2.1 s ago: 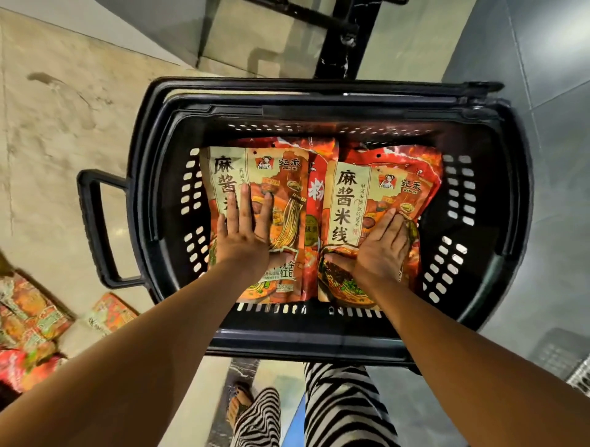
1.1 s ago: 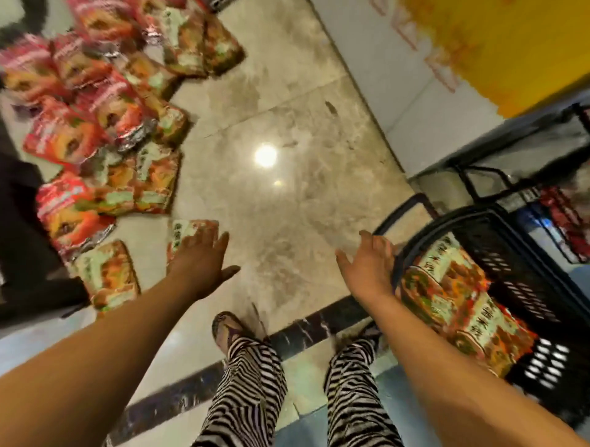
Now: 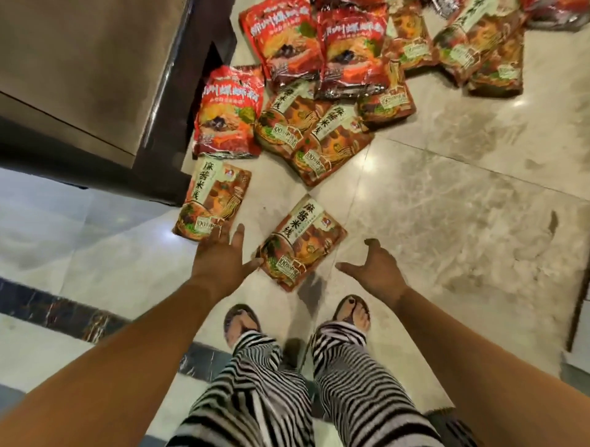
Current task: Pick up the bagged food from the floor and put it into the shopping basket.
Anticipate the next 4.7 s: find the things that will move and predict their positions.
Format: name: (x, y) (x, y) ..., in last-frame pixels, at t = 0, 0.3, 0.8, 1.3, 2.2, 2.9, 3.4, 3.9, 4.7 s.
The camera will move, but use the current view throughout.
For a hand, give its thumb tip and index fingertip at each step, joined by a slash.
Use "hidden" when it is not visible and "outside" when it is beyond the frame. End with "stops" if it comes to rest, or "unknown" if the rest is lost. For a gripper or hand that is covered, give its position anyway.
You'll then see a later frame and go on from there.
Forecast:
orange-brown sesame rice noodle bag: (213, 200) (213, 200) (218, 211) (222, 209) (231, 230) (237, 165) (229, 166) (226, 166) (258, 205)
orange-brown sesame rice noodle bag: (301, 241) (301, 241) (299, 246) (301, 246) (299, 245) (301, 196) (306, 192) (317, 172) (325, 211)
left hand: (260, 252)/(240, 216) (255, 216)/(240, 191) (234, 182)/(220, 155) (233, 179)/(209, 156) (246, 199)/(240, 201) (213, 151)/(217, 148) (232, 179)/(223, 162) (234, 185)/(224, 168) (260, 213)/(252, 203)
right hand: (331, 261)/(360, 241) (301, 227)/(321, 205) (300, 216)/(310, 194) (308, 218)/(316, 207) (306, 209)/(308, 213) (292, 169)/(297, 155) (326, 175)/(328, 171) (315, 184)/(323, 169) (325, 213)/(325, 207)

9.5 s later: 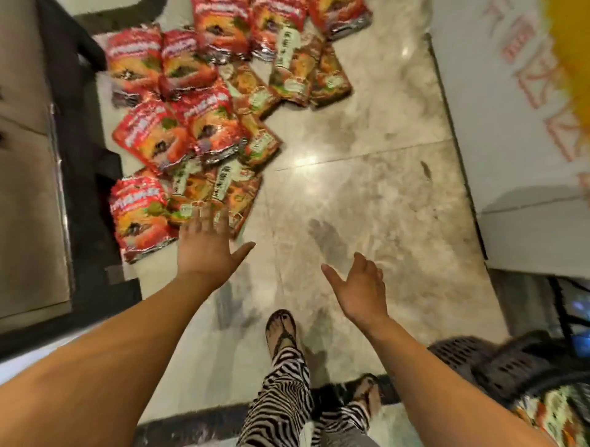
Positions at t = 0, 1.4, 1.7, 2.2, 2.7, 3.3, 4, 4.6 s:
orange-brown sesame rice noodle bag: (191, 192) (200, 197) (207, 201) (206, 195) (189, 167) (197, 178) (208, 204) (214, 253)
orange-brown sesame rice noodle bag: (235, 196) (238, 203) (246, 211) (246, 201) (245, 162) (252, 157) (272, 175) (318, 199)
left hand: (252, 238)/(221, 202) (199, 183)/(172, 175) (200, 184)/(181, 185) (197, 186)/(196, 184) (180, 172)/(176, 165) (201, 188)/(191, 180) (214, 213)/(213, 209) (207, 266)/(200, 247)
right hand: (326, 263)/(359, 253) (248, 177)/(256, 178) (245, 182)/(253, 181) (244, 173)/(245, 166) (251, 147)/(251, 141) (250, 174)/(254, 166) (267, 196)/(269, 190) (317, 230)/(321, 216)

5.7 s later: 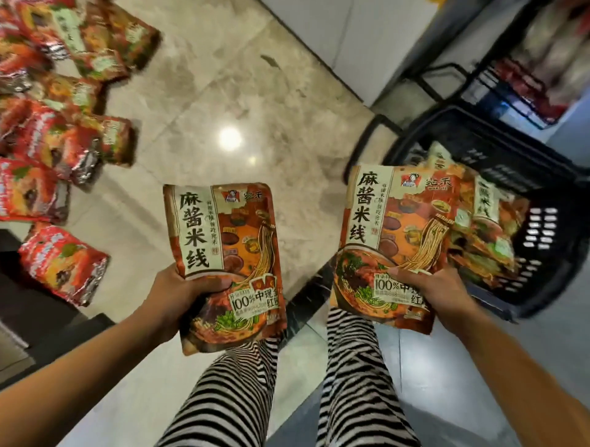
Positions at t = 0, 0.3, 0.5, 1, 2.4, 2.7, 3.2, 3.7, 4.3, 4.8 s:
orange-brown sesame rice noodle bag: (226, 267) (374, 213) (438, 187) (431, 189) (417, 203) stops
orange-brown sesame rice noodle bag: (395, 247) (520, 246) (539, 234) (501, 222) (487, 208) stops
left hand: (242, 291)/(230, 260) (397, 238)/(375, 211) (453, 209)/(436, 186) (443, 183)/(416, 158) (459, 169)/(444, 145) (401, 147)/(371, 130) (225, 163)/(199, 149) (46, 165)/(21, 161) (1, 86)/outside (63, 23)/(39, 35)
right hand: (393, 273)/(401, 257) (506, 268)/(505, 254) (529, 255)/(536, 245) (506, 221)/(528, 225) (491, 201)/(509, 199) (478, 170)/(490, 160) (329, 118)/(347, 98) (133, 102)/(157, 84) (90, 11)/(116, 9) outside

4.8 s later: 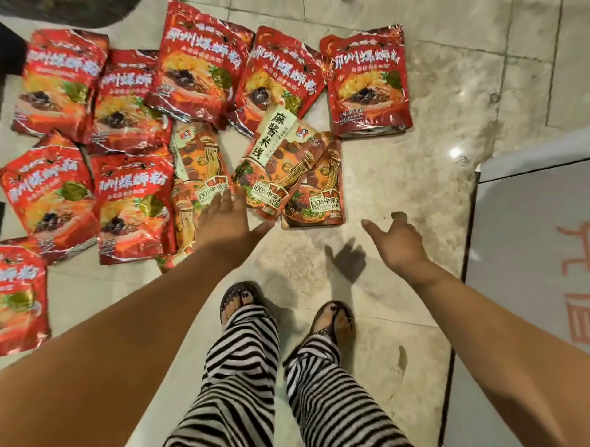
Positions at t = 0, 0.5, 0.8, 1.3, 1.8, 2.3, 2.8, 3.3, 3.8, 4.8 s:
orange-brown sesame rice noodle bag: (280, 161) (285, 167) (279, 168) (276, 167) (279, 168) (287, 159) (339, 125) hidden hidden hidden
orange-brown sesame rice noodle bag: (316, 187) (316, 187) (317, 192) (322, 191) (342, 185) (358, 178) (536, 239) hidden hidden hidden
left hand: (272, 214)/(239, 180) (283, 166)/(253, 136) (279, 163)/(248, 146) (272, 163)/(264, 164) (278, 161)/(274, 164) (281, 149)/(284, 159) (374, 24)/(304, 125) unknown
right hand: (361, 216)/(390, 212) (324, 176)/(348, 166) (315, 180)/(333, 176) (308, 186)/(317, 185) (338, 185)/(341, 181) (360, 179)/(350, 176) outside/(488, 233) unknown

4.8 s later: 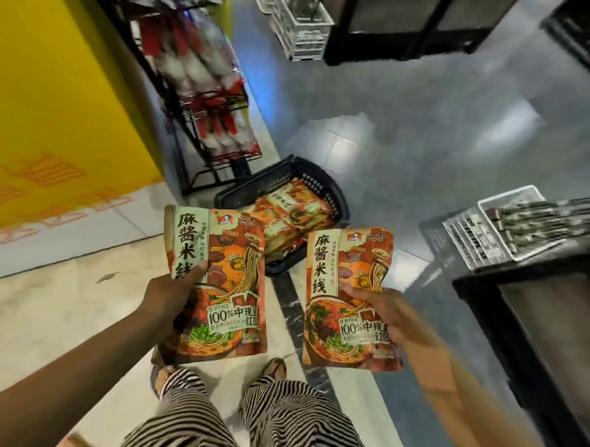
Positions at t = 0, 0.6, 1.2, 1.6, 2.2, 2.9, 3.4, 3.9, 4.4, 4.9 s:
orange-brown sesame rice noodle bag: (214, 284) (251, 218) (263, 217) (260, 235) (263, 232) (257, 224) (257, 224) (257, 224) hidden hidden
orange-brown sesame rice noodle bag: (350, 300) (368, 227) (323, 194) (308, 209) (301, 207) (296, 203) (296, 203) hidden hidden hidden
left hand: (213, 260)/(207, 272) (253, 197)/(247, 217) (262, 201)/(253, 214) (254, 224)/(234, 231) (278, 224)/(261, 220) (274, 221)/(254, 219) (203, 290)/(176, 296) outside outside outside
right hand: (345, 291)/(345, 290) (360, 227)/(364, 227) (319, 199)/(320, 198) (304, 202)/(316, 198) (290, 213)/(298, 202) (292, 208)/(301, 194) (224, 260)/(221, 236) (129, 389)/(127, 351) (54, 410)/(47, 380) outside

